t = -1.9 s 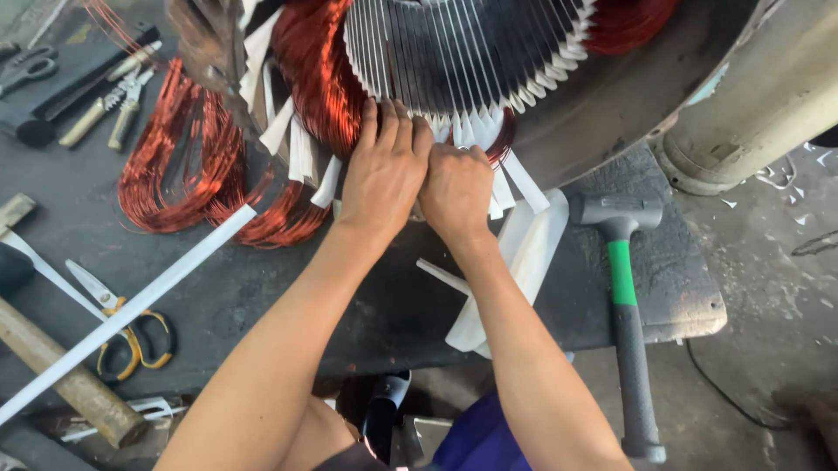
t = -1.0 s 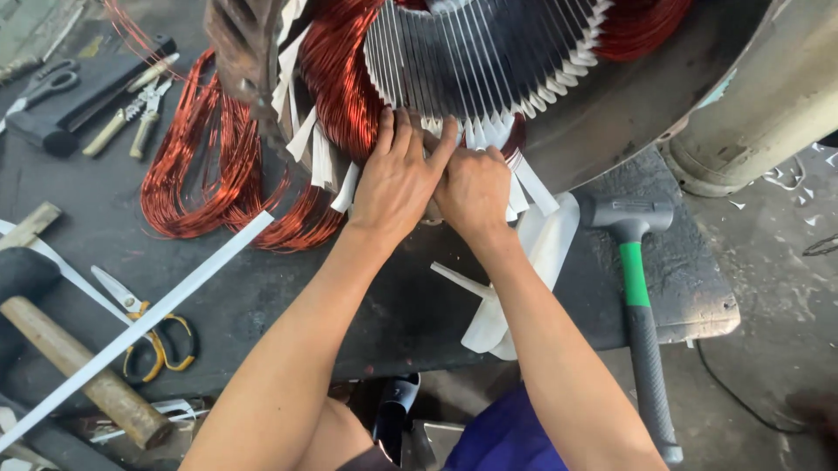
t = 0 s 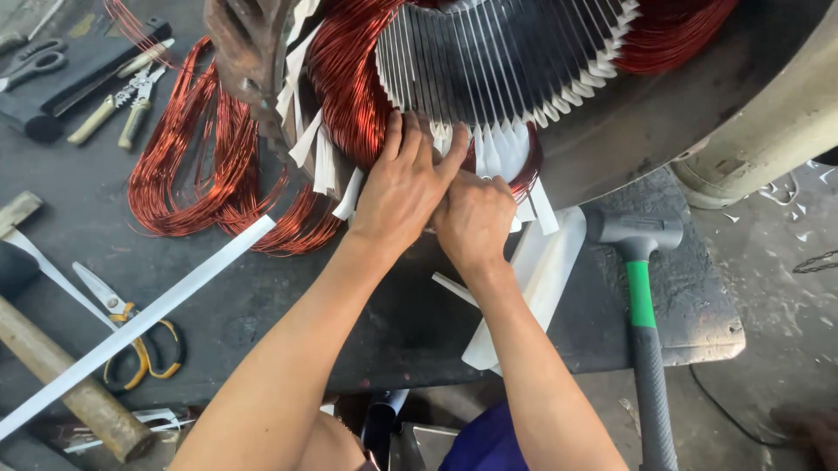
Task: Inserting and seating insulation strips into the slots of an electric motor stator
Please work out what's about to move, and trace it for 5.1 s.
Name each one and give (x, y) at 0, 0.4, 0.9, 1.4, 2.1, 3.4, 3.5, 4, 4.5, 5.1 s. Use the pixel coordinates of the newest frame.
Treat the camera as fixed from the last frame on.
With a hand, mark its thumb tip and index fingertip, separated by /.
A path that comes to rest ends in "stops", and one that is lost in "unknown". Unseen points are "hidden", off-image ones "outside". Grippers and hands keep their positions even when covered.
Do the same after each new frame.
left hand: (428, 170)/(459, 128) (435, 168)/(449, 138) (437, 165)/(442, 142) stops

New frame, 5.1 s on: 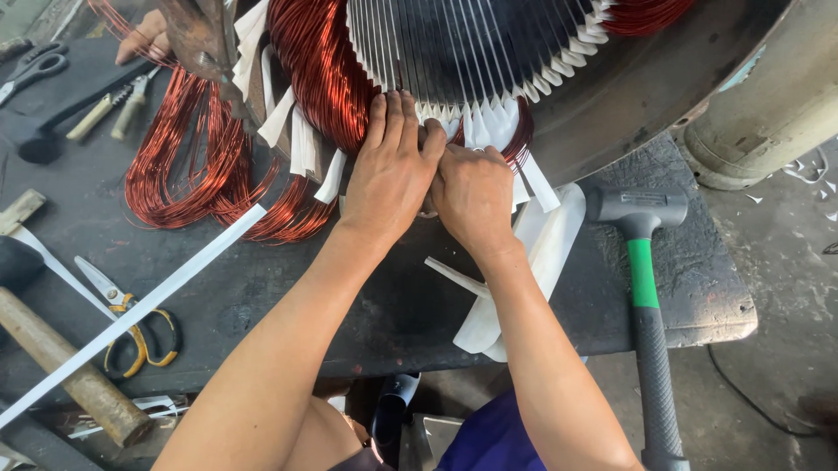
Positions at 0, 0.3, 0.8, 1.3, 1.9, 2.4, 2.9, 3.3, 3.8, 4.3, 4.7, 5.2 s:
right hand: (435, 167)/(445, 182) (432, 165)/(444, 183) (438, 159)/(441, 162) (441, 160)/(444, 170) (440, 161)/(444, 173) (441, 164)/(442, 171) (439, 163)/(444, 171) (438, 163)/(438, 159) (437, 163)/(437, 154) (440, 163)/(443, 172) stops

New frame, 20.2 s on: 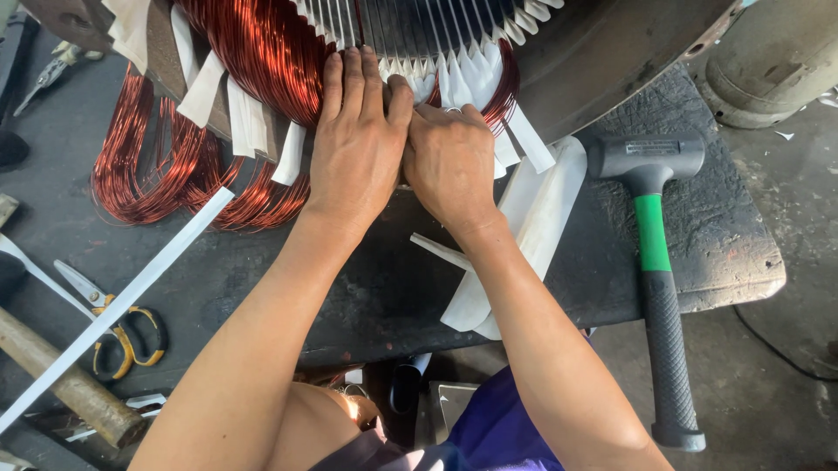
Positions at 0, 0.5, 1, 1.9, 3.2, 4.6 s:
short folded white insulation strip: (440, 251) (440, 251) (440, 251) (437, 242) (343, 253) hidden
left hand: (387, 113)/(391, 82) (386, 112)/(392, 83) (387, 109)/(393, 72) (388, 107)/(394, 65) (390, 107)/(395, 64) (390, 106)/(394, 80)

